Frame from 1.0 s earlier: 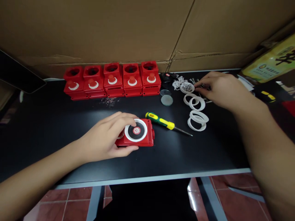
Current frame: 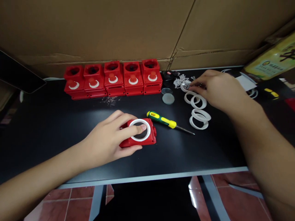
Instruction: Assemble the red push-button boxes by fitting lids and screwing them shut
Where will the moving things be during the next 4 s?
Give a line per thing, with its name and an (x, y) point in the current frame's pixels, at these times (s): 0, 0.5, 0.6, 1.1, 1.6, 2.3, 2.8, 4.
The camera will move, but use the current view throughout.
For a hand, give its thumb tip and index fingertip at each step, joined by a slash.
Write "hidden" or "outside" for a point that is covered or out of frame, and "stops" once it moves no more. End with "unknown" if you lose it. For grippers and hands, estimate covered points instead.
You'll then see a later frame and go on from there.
red push-button box with white-ringed lid: (136, 133) (137, 133) (137, 133) (136, 142) (137, 143) (138, 142) (138, 142) (138, 130)
long metal screw: hidden hidden hidden hidden (197, 82) (198, 80) (190, 97) (155, 109)
left hand: (138, 142)/(141, 131) (139, 144)/(141, 121) (140, 145)/(142, 123) (141, 157)/(143, 137) (142, 157)/(144, 132) (140, 154)/(142, 131) (141, 155)/(143, 132) (137, 142)/(139, 118)
right hand: (191, 88)/(189, 88) (189, 88)/(188, 89) (189, 88)/(188, 89) (193, 84)/(189, 88) (190, 85)/(185, 87) (193, 82)/(194, 83) (178, 95)/(189, 92) (158, 108)/(156, 110)

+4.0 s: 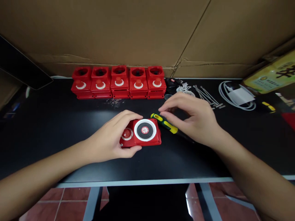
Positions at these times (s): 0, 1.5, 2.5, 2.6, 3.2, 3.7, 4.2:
green and yellow screwdriver: (170, 127) (168, 126) (205, 95) (205, 95) (193, 94) (189, 98) (191, 99)
long metal screw: (159, 114) (154, 121) (162, 126) stops
left hand: (139, 144)/(143, 121) (142, 148)/(146, 119) (142, 151)/(145, 126) stops
right hand: (161, 113)/(160, 115) (164, 127)/(162, 121) (192, 108)/(196, 99) (190, 109)/(195, 100) (176, 112)/(171, 94) (163, 121)/(169, 109) (163, 123)/(162, 108)

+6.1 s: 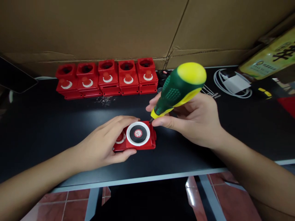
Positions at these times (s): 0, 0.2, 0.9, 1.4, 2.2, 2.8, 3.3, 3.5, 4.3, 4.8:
green and yellow screwdriver: (173, 95) (175, 97) (176, 102) (176, 104) (174, 109) (169, 112) (175, 107) (175, 101) (181, 108) (177, 102)
right hand: (147, 128)/(152, 110) (149, 130)/(151, 113) (146, 138)/(157, 114) (157, 132)/(147, 116) (145, 135)/(151, 123) (151, 134)/(151, 123) (148, 134)/(153, 117) (156, 127)/(146, 109) (144, 134)/(154, 119) (154, 128)/(147, 123)

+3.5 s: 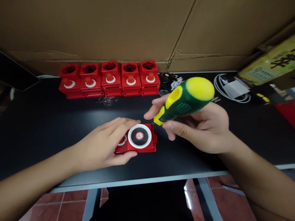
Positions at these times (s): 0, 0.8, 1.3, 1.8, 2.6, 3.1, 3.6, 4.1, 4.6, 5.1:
green and yellow screwdriver: (179, 104) (184, 111) (180, 104) (182, 108) (185, 110) (183, 115) (186, 114) (184, 111) (186, 114) (182, 109)
right hand: (159, 128)/(150, 110) (147, 135)/(157, 120) (157, 129)/(150, 124) (147, 134)/(156, 124) (158, 136)/(151, 123) (148, 146)/(153, 113) (163, 135)/(151, 108) (154, 139)/(155, 114) (158, 138)/(154, 123) (154, 136)/(155, 125)

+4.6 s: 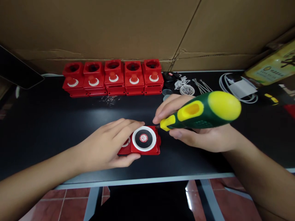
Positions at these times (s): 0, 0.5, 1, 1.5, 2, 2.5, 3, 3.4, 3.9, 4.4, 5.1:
green and yellow screwdriver: (193, 114) (188, 109) (194, 114) (187, 114) (196, 111) (183, 108) (201, 124) (197, 110) (192, 115) (194, 110) (187, 113)
right hand: (162, 137)/(159, 122) (158, 136)/(159, 125) (156, 142)/(159, 120) (160, 137)/(162, 137) (156, 142)/(161, 123) (162, 136)/(151, 128) (151, 145)/(168, 128) (163, 136)/(158, 130) (157, 145)/(159, 126) (160, 141)/(159, 129) (153, 143)/(165, 122)

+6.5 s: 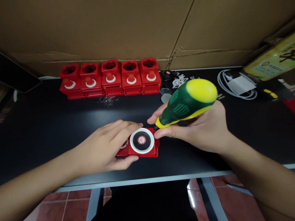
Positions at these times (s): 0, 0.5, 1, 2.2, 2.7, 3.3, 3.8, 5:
red push-button box with white-ringed lid: (137, 143) (137, 143) (137, 144) (137, 144) (136, 144) (137, 143) (137, 143) (133, 128)
green and yellow screwdriver: (181, 107) (183, 106) (181, 107) (259, 42) (193, 83) (191, 84) (190, 85) hidden
long metal screw: hidden hidden hidden (154, 131) (154, 131) (154, 131) (154, 131) (147, 114)
left hand: (137, 153)/(141, 132) (136, 154)/(142, 132) (137, 154)/(142, 131) (133, 152)/(142, 131) (132, 154)/(142, 130) (131, 152)/(141, 130) (133, 151)/(142, 130) (130, 136)/(135, 114)
right hand: (150, 140)/(159, 122) (158, 136)/(156, 120) (151, 139)/(162, 121) (220, 41)/(232, 66) (181, 89)/(188, 91) (183, 89)/(185, 90) (183, 91)/(185, 91) unknown

